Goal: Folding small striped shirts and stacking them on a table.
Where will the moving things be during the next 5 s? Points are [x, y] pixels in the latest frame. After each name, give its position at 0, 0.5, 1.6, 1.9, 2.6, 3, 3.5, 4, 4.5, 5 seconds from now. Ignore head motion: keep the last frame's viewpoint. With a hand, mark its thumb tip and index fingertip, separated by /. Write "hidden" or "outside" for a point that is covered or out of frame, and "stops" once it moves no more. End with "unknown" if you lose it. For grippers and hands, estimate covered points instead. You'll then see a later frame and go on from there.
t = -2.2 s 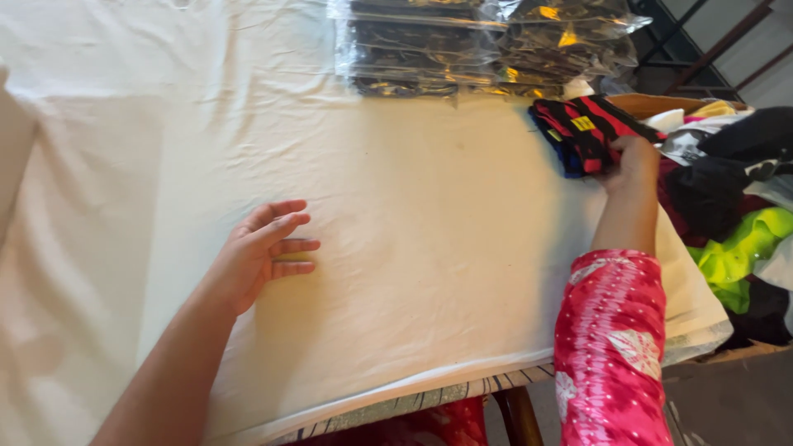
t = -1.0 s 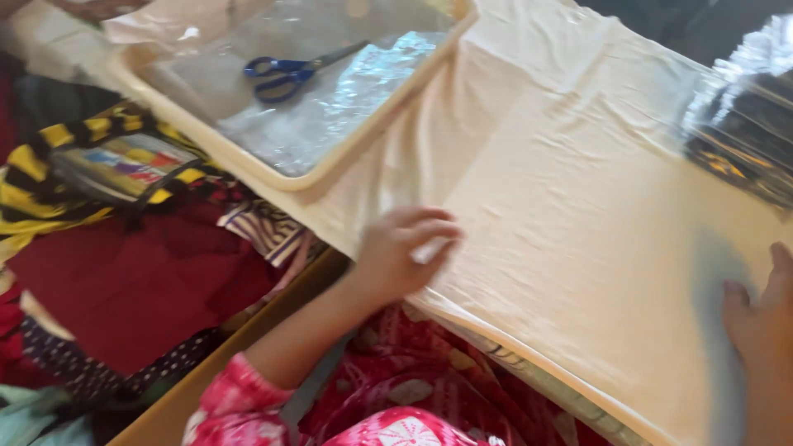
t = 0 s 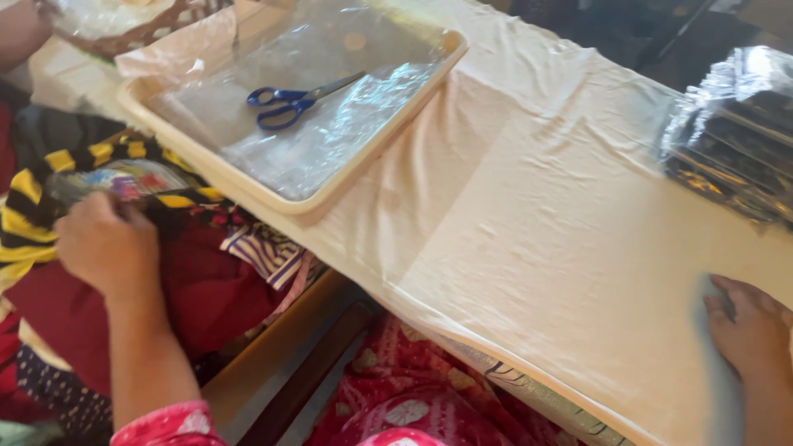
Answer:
yellow and black striped shirt: [109, 192] [189, 215] [621, 227] [638, 227] outside [757, 147] [772, 149] [667, 228] [653, 233] [650, 257]
left hand: [123, 217]/[118, 214] [131, 119]/[113, 109] [610, 267]/[609, 235] [653, 271]/[673, 219] outside [768, 84]/outside [704, 33]/[707, 34] [510, 233]/[529, 194] [526, 257]/[541, 243] [483, 258]/[506, 247]
right hand: [710, 298]/[718, 284] [706, 297]/[713, 277] [719, 290]/[748, 265] [712, 277]/[716, 260] [737, 312]/outside [759, 298]/outside outside [787, 329]/[768, 316] [744, 351]/[741, 312] outside

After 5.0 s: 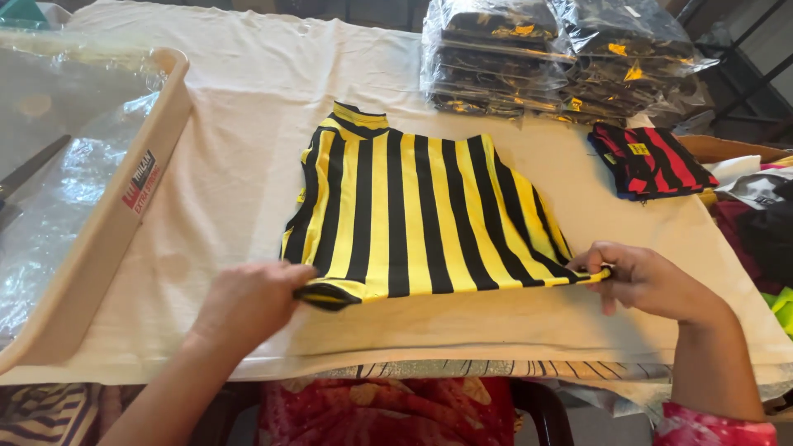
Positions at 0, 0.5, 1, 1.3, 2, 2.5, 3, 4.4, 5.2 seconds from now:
yellow and black striped shirt: [424, 213] [450, 86] [430, 183] [434, 204] [434, 184] [434, 187] [436, 212] [434, 208] [423, 232]
left hand: [295, 290]/[312, 266] [304, 30]/[305, 10] [302, 232]/[305, 212] [301, 262]/[308, 249] [327, 242]/[323, 194] [316, 225]/[324, 224] [308, 237]/[307, 240] [350, 147]/[334, 128] [307, 243]/[318, 246]
right hand: [595, 288]/[595, 277] [656, 62]/[661, 48] [617, 236]/[607, 224] [592, 261]/[582, 254] [553, 208]/[569, 194] [545, 209]/[570, 201] [552, 234]/[570, 212] [527, 160]/[522, 138] [566, 238]/[553, 233]

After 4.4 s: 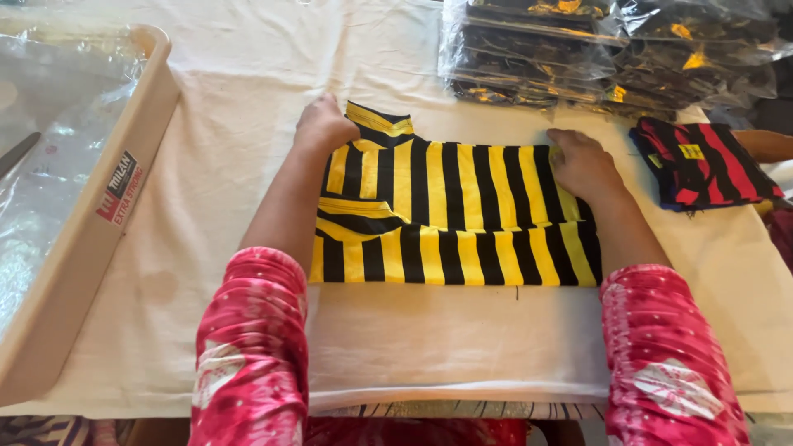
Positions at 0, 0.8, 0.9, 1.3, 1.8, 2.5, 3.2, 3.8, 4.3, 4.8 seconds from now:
yellow and black striped shirt: [449, 208] [441, 244] [440, 243] [448, 233] [450, 240] [441, 237] [410, 237] [405, 241] [405, 237] [460, 233]
left hand: [357, 135]/[339, 112] [309, 254]/[320, 258] [310, 237]/[321, 237] [334, 176]/[315, 171] [321, 176]/[305, 165] [418, 257]/[404, 195] [408, 265]/[404, 220] [427, 274]/[418, 231] [427, 278]/[414, 208] [417, 232]/[405, 200]
right hand: [556, 157]/[552, 132] [598, 255]/[584, 248] [607, 244]/[593, 240] [573, 198]/[595, 183] [591, 194]/[616, 214] [558, 212]/[577, 180] [489, 200]/[484, 184] [486, 213]/[512, 224] [482, 218]/[485, 205] [548, 193]/[540, 172]

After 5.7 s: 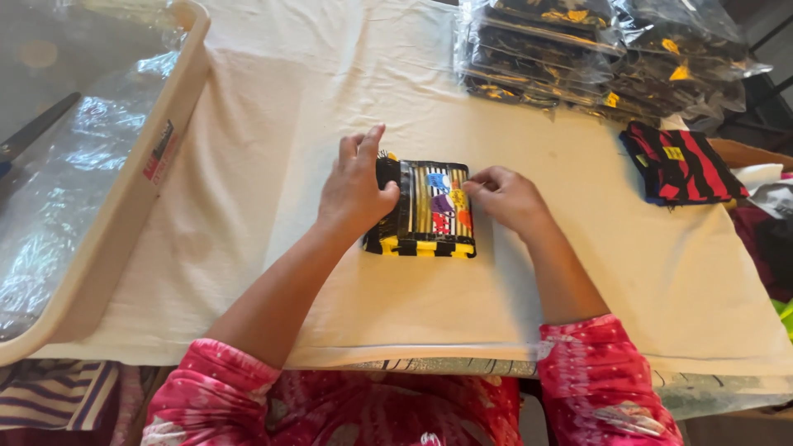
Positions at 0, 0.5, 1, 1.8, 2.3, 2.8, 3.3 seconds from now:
yellow and black striped shirt: [421, 208] [421, 205] [426, 180] [480, 180] [724, 119] [684, 154] [685, 159]
left hand: [395, 186]/[382, 126] [466, 276]/[449, 182] [422, 194]/[425, 171] [392, 157]/[412, 171] [388, 165]/[411, 182] [393, 177]/[405, 182] [412, 187]/[415, 182]
right hand: [465, 187]/[474, 182] [451, 190]/[467, 172] [464, 169]/[466, 150] [504, 164]/[493, 156] [747, 128]/[725, 111] [710, 165]/[703, 154] [686, 180]/[693, 171]

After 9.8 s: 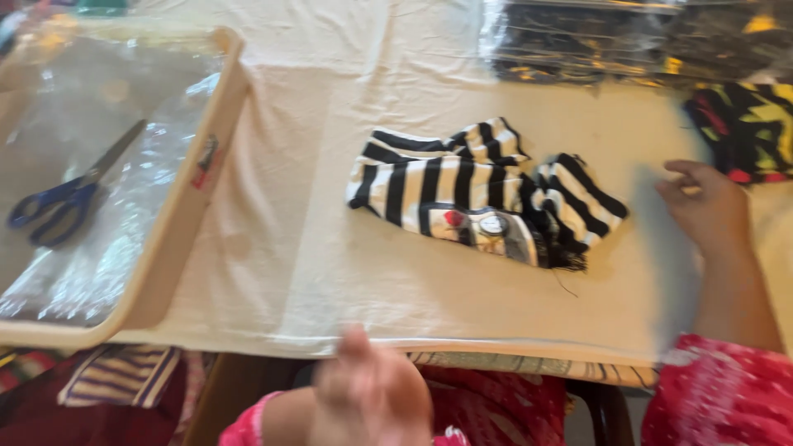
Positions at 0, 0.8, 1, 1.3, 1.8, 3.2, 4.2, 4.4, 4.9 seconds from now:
black and white striped shirt: [481, 198] [505, 198] [515, 195] [525, 228] [508, 225] [490, 191] [482, 173] [485, 176] [491, 177]
left hand: [466, 367]/[441, 370] [412, 156]/[405, 147] [396, 155]/[390, 146] [414, 274]/[416, 256] [409, 290]/[414, 249] [340, 269]/[383, 250] [370, 186]/[344, 166] [384, 198]/[363, 168] [383, 238]/[383, 208]
right hand: [661, 186]/[671, 169] [663, 171]/[671, 169] [705, 189]/[718, 165] [648, 220]/[638, 194] [650, 276]/[637, 258] [673, 266]/[658, 244] [619, 172]/[642, 182] [602, 189]/[643, 185] [608, 188]/[641, 190]

